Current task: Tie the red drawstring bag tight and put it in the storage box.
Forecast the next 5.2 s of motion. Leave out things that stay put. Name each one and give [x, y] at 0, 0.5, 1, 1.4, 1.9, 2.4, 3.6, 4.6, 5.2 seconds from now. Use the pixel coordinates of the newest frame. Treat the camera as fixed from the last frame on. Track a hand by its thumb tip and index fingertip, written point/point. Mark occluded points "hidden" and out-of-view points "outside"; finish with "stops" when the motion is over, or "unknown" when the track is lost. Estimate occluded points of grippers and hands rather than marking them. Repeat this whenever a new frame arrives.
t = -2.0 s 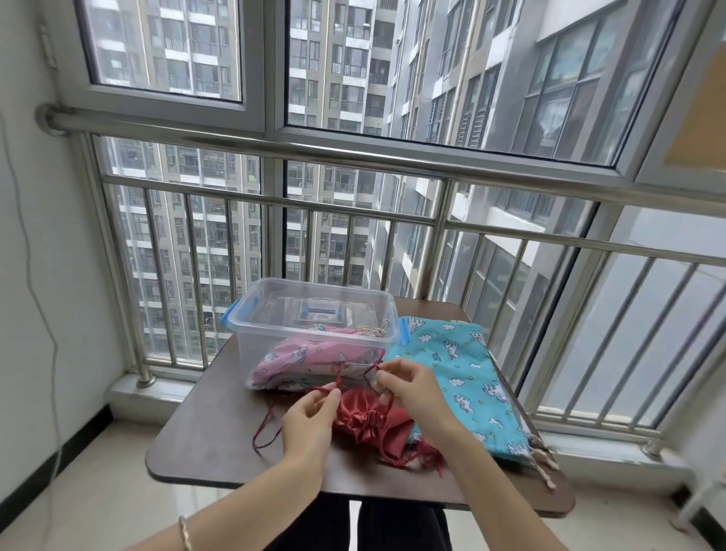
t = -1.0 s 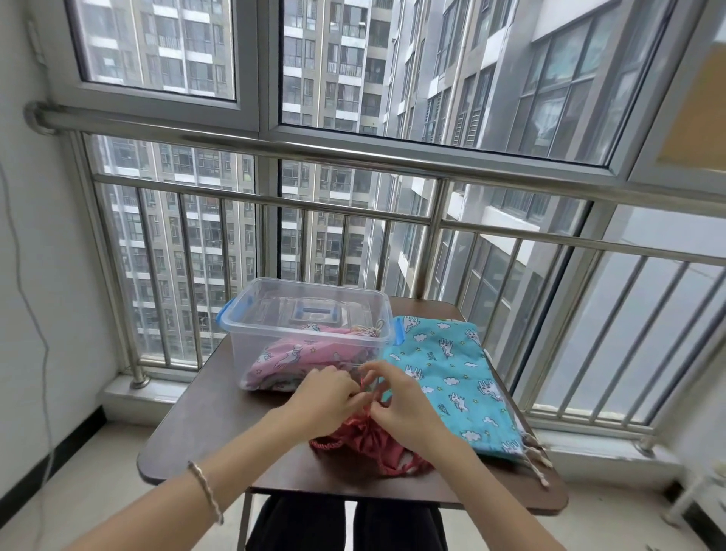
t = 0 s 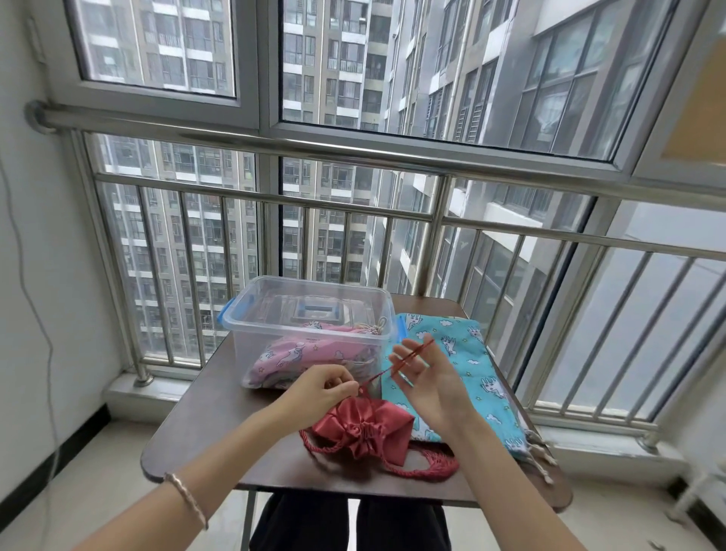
left hand: [359, 385]/[355, 399] [333, 379]/[326, 404] [334, 381]/[339, 392] [340, 386]/[345, 400] [345, 388]/[354, 399] [347, 388]/[355, 402] [363, 383]/[367, 365] [368, 399]/[373, 405] [359, 396]/[365, 403]
right hand: [418, 337]/[401, 347] [396, 383]/[397, 418] [391, 404]/[416, 426] [409, 382]/[410, 395] [397, 415]/[397, 444] [397, 393]/[397, 403] [361, 385]/[370, 409] [363, 390]/[364, 391] [364, 394]/[355, 391]

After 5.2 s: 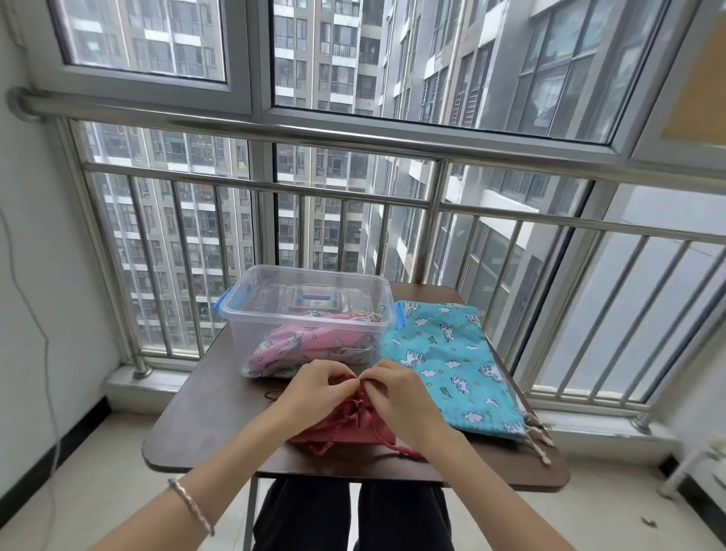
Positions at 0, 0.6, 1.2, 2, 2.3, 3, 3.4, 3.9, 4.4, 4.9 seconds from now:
red satin drawstring bag: [353, 421] [355, 420] [352, 423] [350, 421] [354, 423] [351, 423] [351, 425] [335, 421] [341, 427] [337, 422]
left hand: [359, 383]/[365, 390] [357, 380]/[361, 386] [358, 376]/[358, 386] [340, 398]/[340, 397] [343, 393]/[343, 390] [338, 386]/[336, 392] [349, 387]/[361, 364] [345, 393]/[340, 362] [344, 383]/[346, 392] [346, 379]/[352, 386]
right hand: [364, 381]/[354, 378] [368, 391]/[361, 387] [351, 382]/[357, 385] [388, 407]/[403, 418] [355, 392]/[382, 393] [345, 394]/[355, 404] [352, 397]/[362, 402] [347, 392]/[336, 386] [346, 392]/[338, 392] [350, 383]/[351, 380]

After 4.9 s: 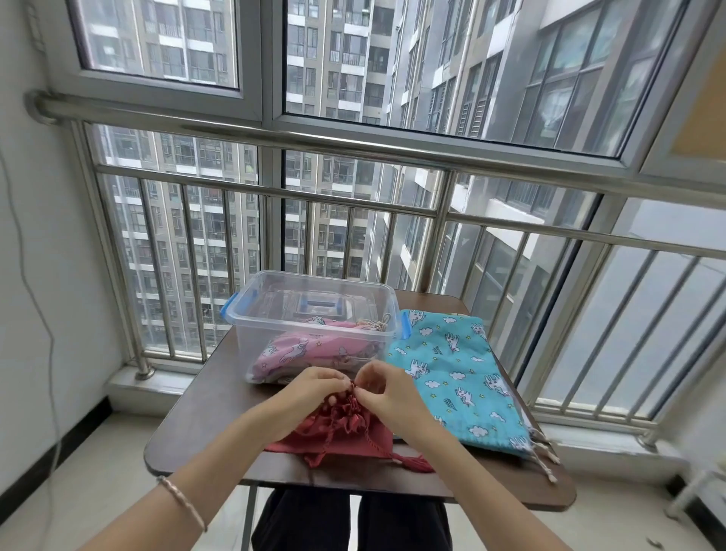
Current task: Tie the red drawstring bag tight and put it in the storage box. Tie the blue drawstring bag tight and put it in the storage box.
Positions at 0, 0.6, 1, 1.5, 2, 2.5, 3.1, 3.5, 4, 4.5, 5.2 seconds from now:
red satin drawstring bag: [340, 432] [339, 432] [339, 429] [326, 427] [343, 376] [333, 257] [338, 317] [336, 328] [334, 320] stops
blue unicorn drawstring bag: [453, 374] [453, 374] [453, 374] [453, 374] [453, 374] [453, 374] [453, 374] [453, 374] [453, 374] [453, 374] [461, 348]
left hand: [350, 388]/[357, 395] [352, 383]/[356, 393] [349, 394]/[353, 391] [335, 392]/[337, 396] [325, 338]/[341, 368] [322, 254]/[343, 265] [305, 323]/[306, 326] [312, 334]/[329, 332] [341, 289]/[356, 280] [443, 412]/[428, 393] [430, 347]/[425, 356]
right hand: [354, 392]/[356, 389] [346, 391]/[349, 395] [363, 391]/[362, 400] [347, 424]/[351, 383] [365, 333]/[357, 334] [365, 234]/[365, 227] [370, 307]/[359, 314] [352, 337]/[344, 337] [364, 289]/[352, 283] [461, 402]/[455, 398] [452, 347]/[473, 345]

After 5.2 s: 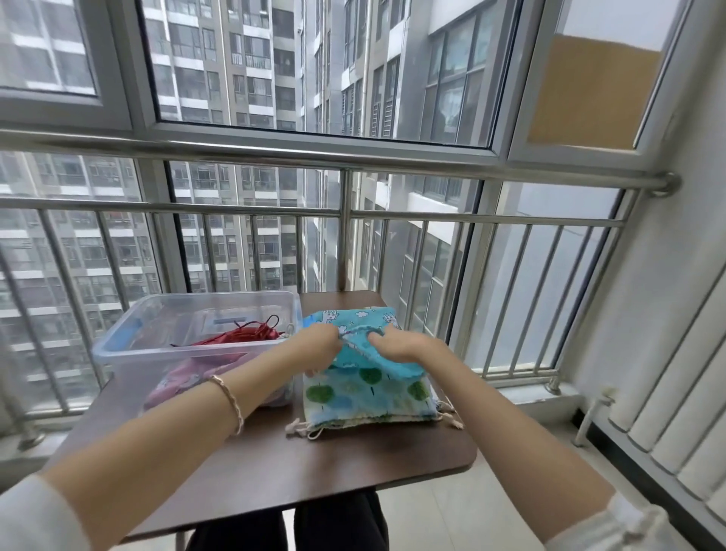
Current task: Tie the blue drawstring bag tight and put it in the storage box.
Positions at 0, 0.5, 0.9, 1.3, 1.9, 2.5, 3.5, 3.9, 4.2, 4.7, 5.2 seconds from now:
blue unicorn drawstring bag: [361, 341] [364, 289] [367, 283] [307, 312] [249, 361] [248, 358] [250, 374] [244, 379] [253, 379] stops
left hand: [333, 346]/[331, 355] [348, 264]/[361, 266] [343, 203]/[359, 204] [279, 194]/[279, 220] [188, 274]/[174, 288] [173, 225]/[194, 223] [186, 204]/[185, 216] [251, 177]/[257, 191] [253, 214]/[243, 245] [273, 261]/[271, 289] [258, 253]/[245, 267]
right hand: [356, 341]/[380, 335] [382, 272]/[369, 277] [397, 203]/[380, 211] [353, 203]/[348, 221] [308, 258]/[338, 296] [312, 232]/[293, 230] [296, 251]/[288, 281] [217, 265]/[219, 285] [242, 229]/[222, 275] [253, 221]/[247, 253] [282, 274]/[278, 261]

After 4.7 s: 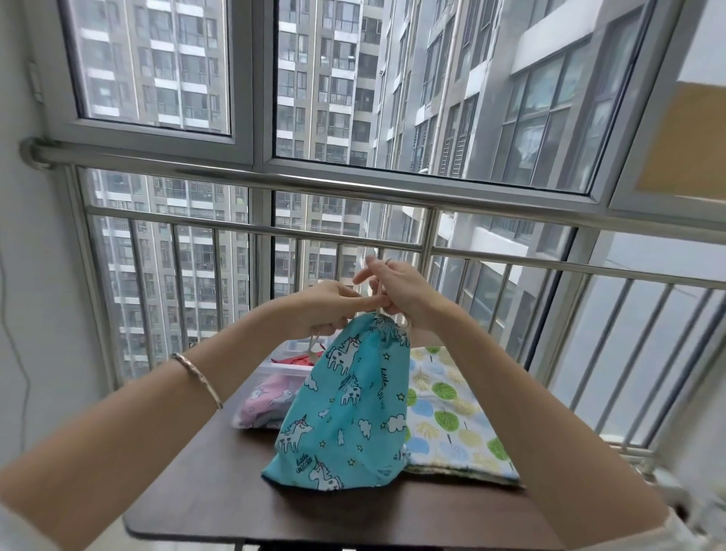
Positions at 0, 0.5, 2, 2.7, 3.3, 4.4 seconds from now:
left hand: [385, 299]/[373, 323] [370, 289]/[359, 301] [332, 273]/[331, 283] [372, 275]/[372, 297] [321, 295]/[324, 302] [368, 289]/[358, 307]
right hand: [367, 259]/[356, 287] [387, 311]/[386, 298] [368, 296]/[383, 318] [357, 288]/[359, 306] [374, 282]/[368, 292] [367, 302]/[369, 305]

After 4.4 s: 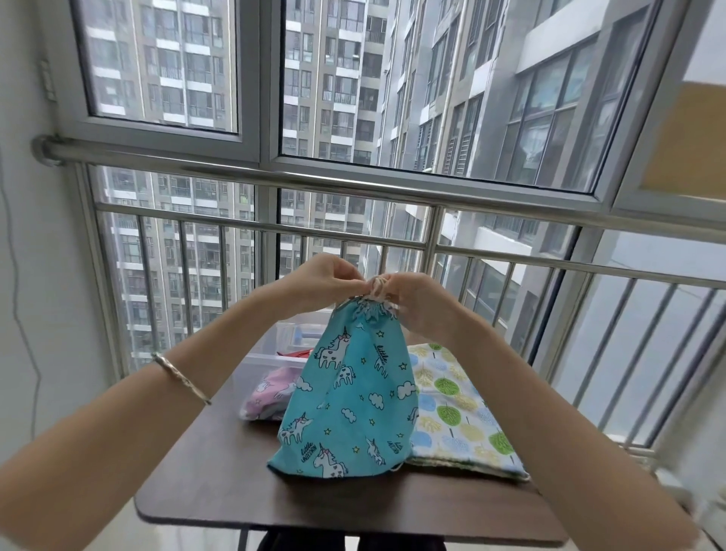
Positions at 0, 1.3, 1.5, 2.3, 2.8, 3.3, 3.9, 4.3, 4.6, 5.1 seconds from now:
blue unicorn drawstring bag: [352, 392] [355, 391] [350, 395] [347, 402] [345, 404] [346, 401] [347, 404] [347, 404] [347, 402] [355, 311]
left hand: [374, 284]/[363, 301] [345, 288]/[339, 291] [359, 290]/[356, 293] [366, 295]/[375, 285] [370, 299]/[367, 289] [368, 291]/[366, 299] [368, 295]/[362, 315] [354, 318]/[349, 324] [355, 319]/[355, 321] [292, 266]/[314, 295]
right hand: [372, 296]/[375, 299] [410, 296]/[407, 306] [394, 288]/[394, 315] [364, 313]/[361, 310] [362, 309]/[365, 303] [374, 305]/[377, 303] [359, 288]/[365, 308] [402, 301]/[401, 314] [364, 341]/[361, 300] [375, 205]/[372, 219]

